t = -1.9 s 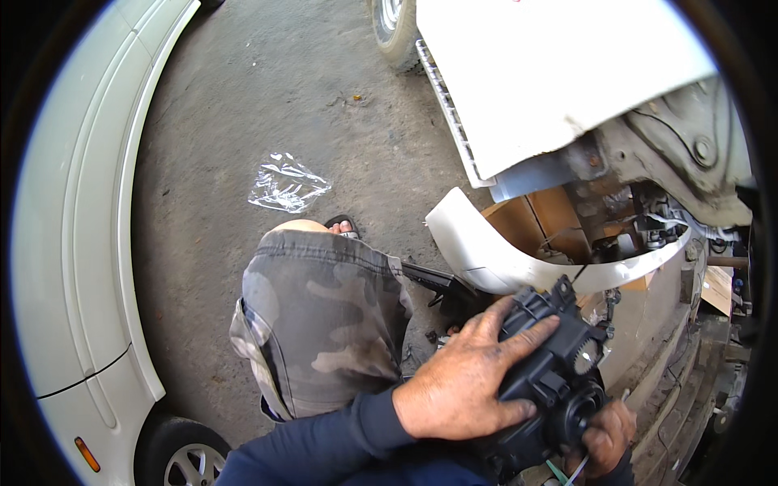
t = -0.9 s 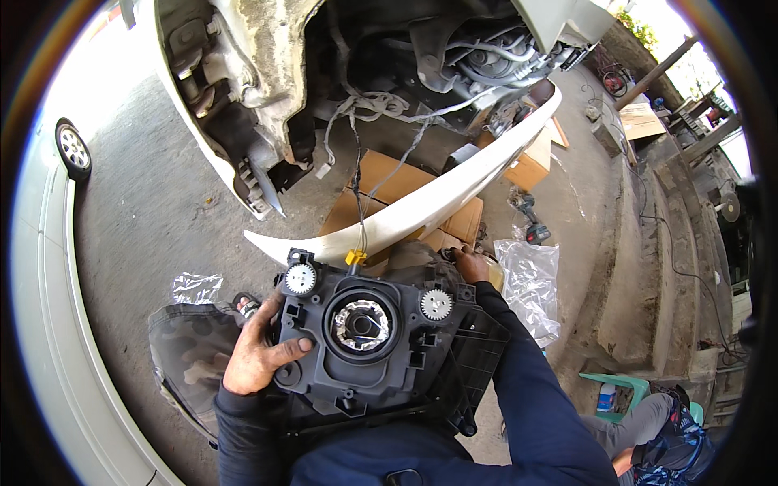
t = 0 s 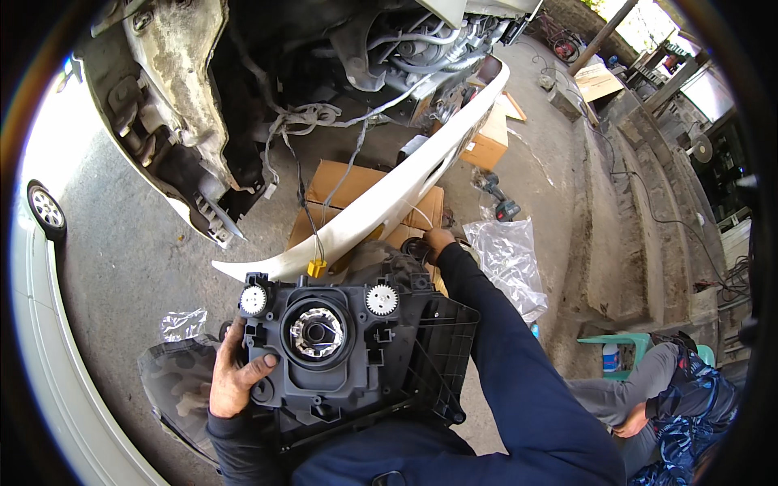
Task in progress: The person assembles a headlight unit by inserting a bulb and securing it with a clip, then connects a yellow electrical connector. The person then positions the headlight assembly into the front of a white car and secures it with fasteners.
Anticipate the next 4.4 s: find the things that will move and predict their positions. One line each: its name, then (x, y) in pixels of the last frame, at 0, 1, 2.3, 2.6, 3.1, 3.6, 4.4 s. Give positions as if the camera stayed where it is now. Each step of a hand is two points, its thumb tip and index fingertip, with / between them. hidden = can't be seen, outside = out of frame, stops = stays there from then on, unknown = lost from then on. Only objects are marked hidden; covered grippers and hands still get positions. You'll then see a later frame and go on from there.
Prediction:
left hand: (275, 363)/(245, 317) (280, 362)/(256, 312) (279, 366)/(267, 329) (286, 357)/(286, 322) (253, 356)/(241, 322) (272, 406)/(247, 373) (305, 461)/(300, 451)
right hand: (427, 252)/(427, 245) (430, 238)/(429, 243) (355, 328)/(350, 311) (384, 388)/(365, 375) outside (547, 461)/(521, 391) (367, 434)/(349, 418)

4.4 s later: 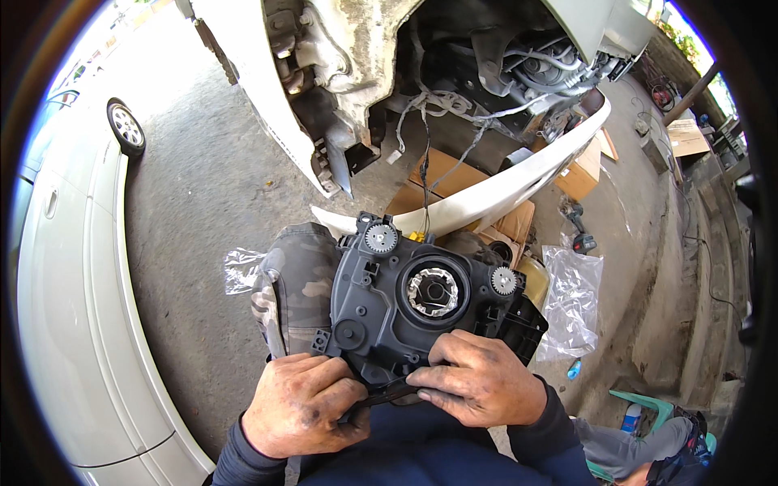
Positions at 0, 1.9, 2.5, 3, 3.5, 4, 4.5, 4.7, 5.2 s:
black headlight assembly: (423, 313) (423, 313) (427, 317) (433, 320) (435, 324) (432, 327) stops
left hand: (354, 412)/(359, 398) outside/(312, 423) (393, 327)/(394, 251) (379, 327)/(401, 269) (377, 331)/(397, 275) (374, 324)/(392, 278) (369, 320)/(391, 277) (369, 320)/(390, 280) (373, 320)/(391, 288)
right hand: (425, 400)/(417, 379) (639, 462)/(649, 441) (439, 303)/(428, 277) (435, 293)/(438, 262) (429, 289)/(431, 262) (426, 287)/(428, 266) (425, 293)/(428, 274) (425, 294)/(427, 276) (422, 298)/(421, 285)

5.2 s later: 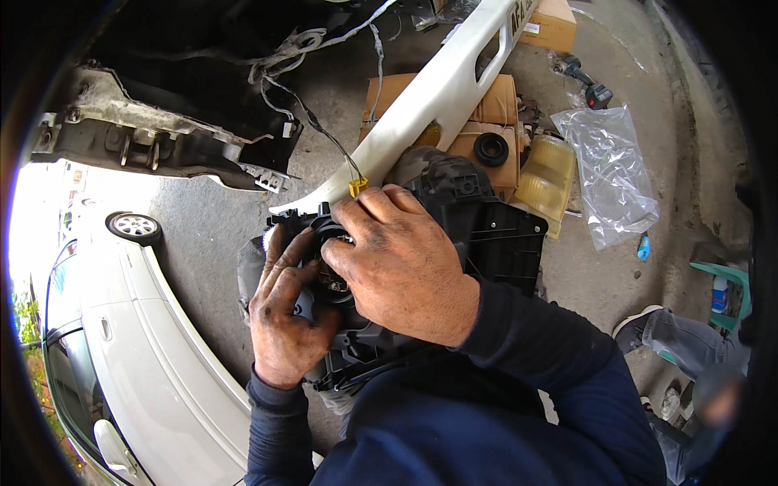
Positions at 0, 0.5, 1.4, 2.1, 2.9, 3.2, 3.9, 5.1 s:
black headlight assembly: (379, 289) (374, 290) (359, 287) (362, 290) (351, 294) (348, 293) (329, 294) (338, 306)
left hand: (322, 303)/(321, 266) (317, 300)/(315, 254) (329, 293)/(316, 247) (338, 296)/(324, 248) (342, 291)/(302, 230) (348, 289)/(298, 224) (329, 300)/(271, 222) (341, 303)/(306, 241)
right hand: (347, 265)/(342, 251) (342, 276)/(332, 254) (353, 259)/(341, 244) (353, 265)/(345, 250) (348, 258)/(342, 246) (340, 258)/(340, 243) (339, 264)/(332, 241) (351, 277)/(348, 268)

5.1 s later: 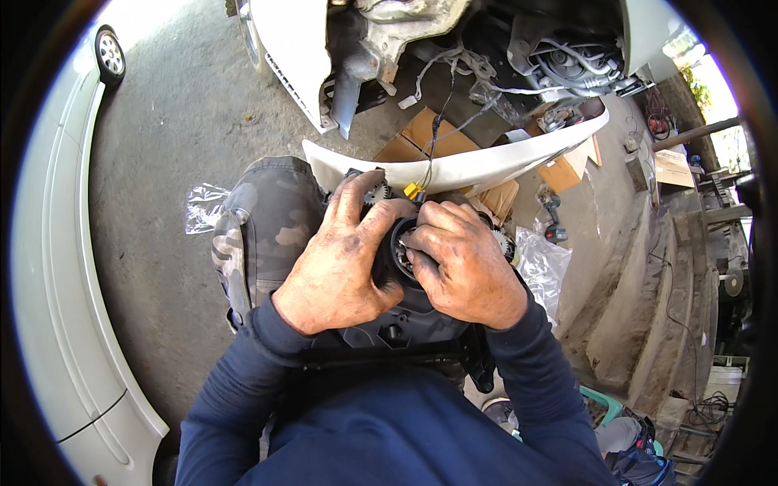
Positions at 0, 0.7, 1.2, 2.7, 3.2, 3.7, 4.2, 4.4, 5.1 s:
black headlight assembly: (413, 279) (420, 274) (420, 277) (447, 278) (378, 287) (403, 283) (411, 275) (410, 270) (410, 268)
metal pliers: hidden hidden hidden hidden (441, 346) (487, 328) (586, 280) (528, 239) (450, 214)
left hand: (385, 277)/(409, 205) (382, 270)/(401, 220) (365, 271)/(393, 229) (384, 271)/(360, 221) (337, 319)/(281, 227) (356, 318)/(314, 238) (379, 293)/(358, 202) (397, 286)/(374, 199) (404, 285)/(394, 211)
right hand: (417, 260)/(417, 250) (429, 252)/(422, 227) (423, 231)/(424, 207) (455, 254)/(461, 218) (475, 321)/(474, 320) (422, 354)/(437, 350) (559, 316)/(571, 300) (535, 288)/(550, 264) (495, 248)/(493, 220)

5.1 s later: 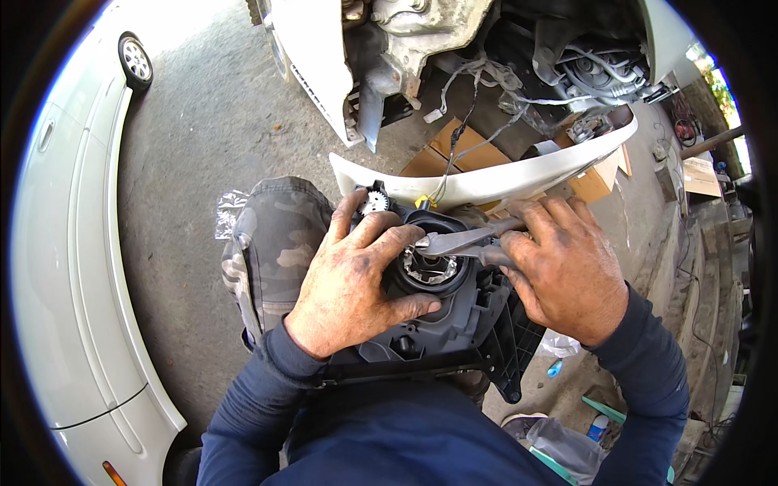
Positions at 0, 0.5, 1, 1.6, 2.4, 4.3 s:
black headlight assembly: (432, 292) (432, 290) (429, 295) (431, 297) (428, 303) (449, 300)
metal pliers: (468, 243) (462, 246) (454, 245) (451, 242) (446, 247) hidden
left hand: (425, 307)/(417, 233) (423, 305)/(418, 234) (418, 313)/(413, 243) (418, 312)/(408, 248) (420, 314)/(412, 249) (422, 275)/(412, 252)
right hand: (518, 273)/(516, 245) (510, 275)/(511, 247) (505, 250)/(511, 237) (505, 236)/(505, 226) (503, 233)/(505, 222) (476, 355)/(475, 357)

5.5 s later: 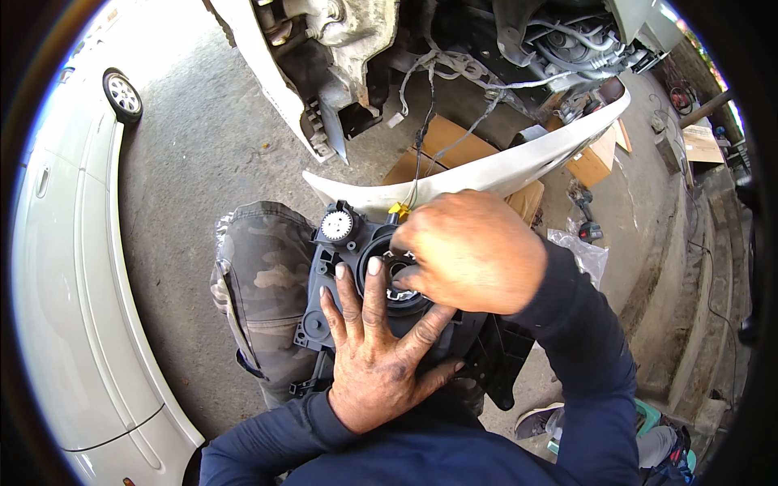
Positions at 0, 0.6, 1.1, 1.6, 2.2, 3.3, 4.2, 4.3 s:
black headlight assembly: (401, 304) (414, 306) (434, 299) (430, 306) (387, 280) (505, 305) stops
small black socket plug: (399, 270) (544, 182) (516, 310) hidden hidden hidden hidden hidden
headlight bulb: hidden hidden hidden hidden hidden (372, 217) (348, 216) (323, 218)
left hand: (450, 366)/(455, 301) (435, 365)/(448, 299) (407, 360)/(436, 288) (432, 367)/(449, 297) (420, 364)/(404, 248) (369, 234)/(374, 212) (350, 224)/(346, 209) (330, 227)/(321, 209)
right hand: (418, 276)/(421, 250) (546, 186)/(549, 179) (517, 305)/(515, 311) (574, 253)/(565, 240) (443, 327)/(474, 262) (550, 329)/(581, 304) (550, 339)/(582, 303) (548, 341)/(583, 301)

